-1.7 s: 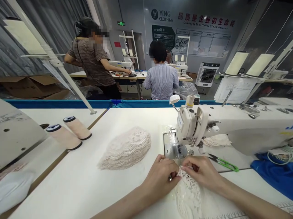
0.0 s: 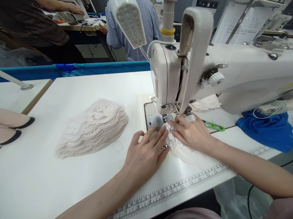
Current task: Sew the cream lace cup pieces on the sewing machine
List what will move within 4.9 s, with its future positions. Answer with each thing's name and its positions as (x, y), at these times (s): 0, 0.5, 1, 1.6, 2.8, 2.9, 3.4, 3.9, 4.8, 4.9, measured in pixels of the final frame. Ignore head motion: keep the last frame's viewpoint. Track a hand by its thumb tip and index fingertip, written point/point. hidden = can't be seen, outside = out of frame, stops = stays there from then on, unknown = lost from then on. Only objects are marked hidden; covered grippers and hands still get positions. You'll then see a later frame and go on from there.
cream lace cup piece: (179, 146) (179, 138) (178, 134) (175, 132) (173, 121) stops
left hand: (167, 145)/(171, 131) (168, 144)/(170, 129) (168, 144)/(169, 130) (168, 145)/(168, 129) (165, 126)/(168, 129) (166, 130)/(169, 131) (166, 141)/(169, 135) (165, 136)/(168, 130) stops
right hand: (171, 130)/(169, 120) (172, 128)/(170, 124) (173, 125)/(174, 124) (174, 124)/(170, 119) (174, 127)/(171, 127) (174, 131)/(171, 131) (174, 132)/(171, 134) (175, 129)/(168, 129) (170, 138)/(168, 130) (171, 138)/(168, 131)

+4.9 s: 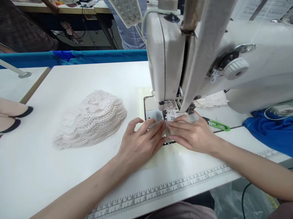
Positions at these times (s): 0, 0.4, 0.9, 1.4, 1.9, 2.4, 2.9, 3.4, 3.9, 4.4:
cream lace cup piece: (172, 117) (172, 116) (171, 115) (170, 116) (174, 126) (166, 130) (151, 118) (150, 115) (153, 117) (158, 124)
left hand: (165, 134)/(168, 127) (165, 134)/(166, 126) (165, 131)/(165, 124) (164, 129)/(164, 121) (170, 139)/(172, 127) (153, 128)/(157, 123) (163, 134)/(164, 120) (167, 140)/(169, 128) (163, 137)/(166, 131) (168, 130)/(166, 118)
right hand: (170, 137)/(168, 128) (170, 136)/(168, 128) (170, 134)/(168, 124) (170, 132)/(168, 122) (180, 117)/(174, 115) (186, 120)/(177, 123) (181, 128)/(170, 129) (182, 126)/(171, 129) (180, 126)/(171, 127) (171, 118)/(170, 119)

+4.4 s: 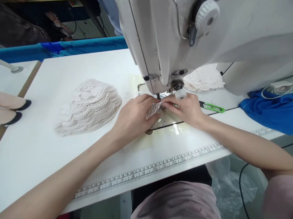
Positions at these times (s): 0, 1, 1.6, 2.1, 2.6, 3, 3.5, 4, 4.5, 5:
cream lace cup piece: (151, 108) (146, 102) (144, 101) (145, 100) (144, 99) (142, 99) (140, 94) (144, 101) (88, 180) (82, 105)
left hand: (161, 114)/(159, 103) (156, 121)/(162, 113) (156, 117)/(163, 109) (156, 120)/(162, 113) (156, 118)/(162, 110) (158, 119)/(161, 111) (156, 114)/(159, 105) (141, 117)/(144, 120) (54, 171)/(66, 169) (69, 83)/(74, 85)
right hand: (164, 102)/(164, 103) (165, 119)/(163, 116) (165, 116)/(163, 113) (164, 116)/(162, 112) (172, 109)/(162, 108) (174, 108)/(162, 107) (174, 106)/(163, 105) (166, 121)/(154, 110) (90, 173)/(114, 178) (81, 82)/(90, 81)

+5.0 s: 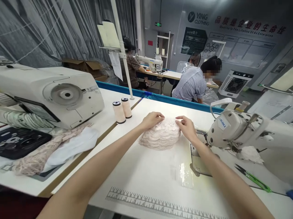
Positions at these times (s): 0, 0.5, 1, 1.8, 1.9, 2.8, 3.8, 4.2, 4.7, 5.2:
cream lace cup piece: hidden hidden (250, 147) (242, 183) (245, 198) (221, 179) (215, 173) (218, 184) (218, 179) (218, 180)
left hand: (166, 117)/(164, 118) (165, 119)/(164, 115) (192, 158)/(209, 154) (225, 179)/(229, 161) (228, 177)/(224, 170) (222, 164)/(217, 159) (208, 159)/(213, 158) (214, 171)/(210, 173) (216, 175)/(215, 168) (215, 174)/(215, 168)
right hand: (176, 120)/(175, 119) (184, 126)/(182, 123) (243, 161)/(234, 157) (249, 173)/(247, 177) (257, 177)/(253, 181) (224, 170)/(216, 159) (223, 165)/(221, 166) (219, 167)/(220, 170) (216, 159)/(212, 161) (218, 163)/(207, 154)

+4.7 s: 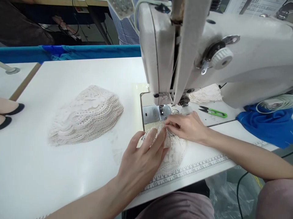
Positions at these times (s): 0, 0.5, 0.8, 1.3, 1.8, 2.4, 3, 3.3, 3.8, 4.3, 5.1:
cream lace cup piece: (168, 149) (167, 150) (167, 148) (166, 138) (166, 134) (165, 132) (163, 127) (160, 125) (166, 118) (165, 121) (161, 117)
left hand: (166, 144)/(167, 136) (166, 143)/(167, 135) (165, 142)/(166, 135) (164, 134)/(167, 123) (164, 132)/(165, 120) (165, 132)/(164, 120) (161, 136)/(161, 129) (151, 148)/(155, 151) (164, 127)/(165, 126) (164, 133)/(162, 139) (159, 133)/(168, 126)
right hand: (170, 123)/(167, 125) (173, 126)/(161, 120) (168, 123)/(153, 113) (175, 126)/(169, 121) (174, 122)/(168, 116) (175, 120)/(167, 113) (175, 124)/(170, 120) (177, 135)/(179, 139) (174, 124)/(169, 126) (175, 128)/(172, 132) (175, 125)/(170, 129)

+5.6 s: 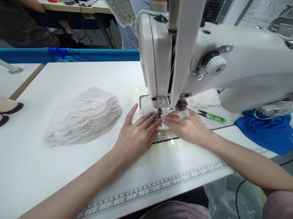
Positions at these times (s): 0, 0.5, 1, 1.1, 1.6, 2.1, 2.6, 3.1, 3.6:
cream lace cup piece: (159, 118) (161, 118) (158, 120) (158, 119) (155, 113) (155, 112) (153, 110) (153, 109) (152, 108)
left hand: (157, 129)/(165, 121) (159, 122)/(162, 129) (161, 141)/(166, 131) (161, 140)/(166, 130) (161, 130)/(163, 122) (160, 132)/(163, 124) (158, 130)/(162, 122) (159, 128)/(161, 119) (159, 128)/(161, 118)
right hand: (172, 121)/(167, 125) (166, 122)/(164, 124) (168, 129)/(166, 130) (168, 127)/(166, 129) (168, 121)/(166, 122) (167, 128)/(165, 122) (167, 127)/(167, 121) stops

